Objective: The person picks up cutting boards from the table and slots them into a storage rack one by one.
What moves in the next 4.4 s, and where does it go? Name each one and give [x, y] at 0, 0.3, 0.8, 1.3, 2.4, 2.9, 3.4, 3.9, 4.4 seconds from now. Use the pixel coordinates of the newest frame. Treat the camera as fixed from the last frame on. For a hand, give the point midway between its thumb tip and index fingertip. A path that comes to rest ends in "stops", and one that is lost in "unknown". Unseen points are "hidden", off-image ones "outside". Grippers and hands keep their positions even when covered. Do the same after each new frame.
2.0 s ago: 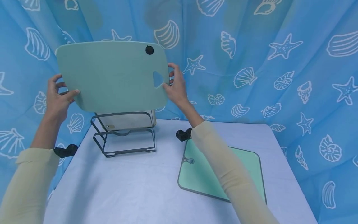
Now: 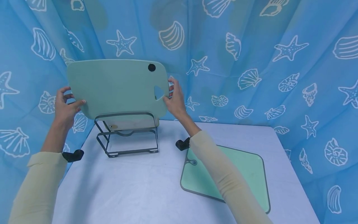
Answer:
sage green cutting board with black dot: [119, 90] [119, 92] [120, 95] [121, 98] [121, 105] [122, 109] [123, 111] [123, 114] [123, 114]
left hand: [86, 93] [86, 95] [88, 98] [89, 101] [92, 108] [94, 112] [95, 115] [96, 118] [96, 119]
right hand: [170, 89] [170, 91] [170, 93] [170, 96] [169, 103] [169, 106] [169, 109] stops

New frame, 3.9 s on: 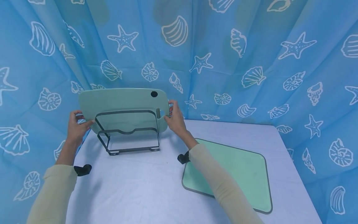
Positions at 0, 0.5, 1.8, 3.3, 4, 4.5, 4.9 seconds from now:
left hand: [96, 115] [97, 117] [85, 104] [171, 144] [182, 153] [188, 156] [190, 157]
right hand: [170, 109] [170, 109] [177, 111] [211, 137] [233, 151] [250, 163] [261, 171]

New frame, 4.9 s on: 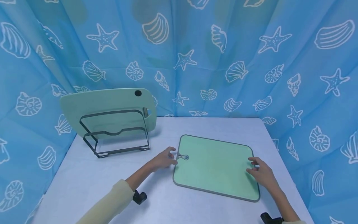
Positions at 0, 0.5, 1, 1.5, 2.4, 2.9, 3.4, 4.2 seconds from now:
mint cutting board with gray rim: [215, 166] [215, 166] [217, 165] [217, 165] [218, 162] [218, 163] [216, 163] [213, 154]
left hand: [180, 154] [181, 153] [182, 153] [182, 152] [182, 153] [181, 154] [179, 151] [169, 144]
right hand: [248, 162] [254, 165] [252, 167] [251, 167] [256, 165] [258, 165] [257, 166] [255, 156]

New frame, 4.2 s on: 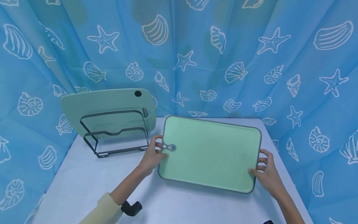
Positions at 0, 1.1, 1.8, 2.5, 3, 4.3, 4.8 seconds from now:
mint cutting board with gray rim: [210, 154] [189, 139] [170, 127] [145, 118] [125, 111] [96, 93] [99, 96]
left hand: [169, 144] [142, 134] [123, 127] [100, 121] [79, 116] [54, 100] [61, 102]
right hand: [254, 157] [239, 140] [224, 128] [205, 115] [188, 105] [159, 88] [159, 92]

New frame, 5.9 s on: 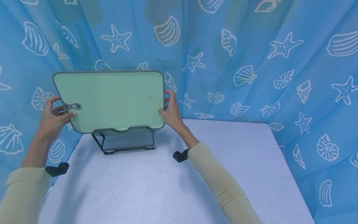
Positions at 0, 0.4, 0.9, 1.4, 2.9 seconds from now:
mint cutting board with gray rim: [112, 102] [114, 105] [115, 111] [116, 116] [118, 121]
left hand: [79, 104] [82, 108] [84, 114] [86, 120] [87, 124]
right hand: [165, 100] [167, 103] [166, 108] [166, 112] [167, 120]

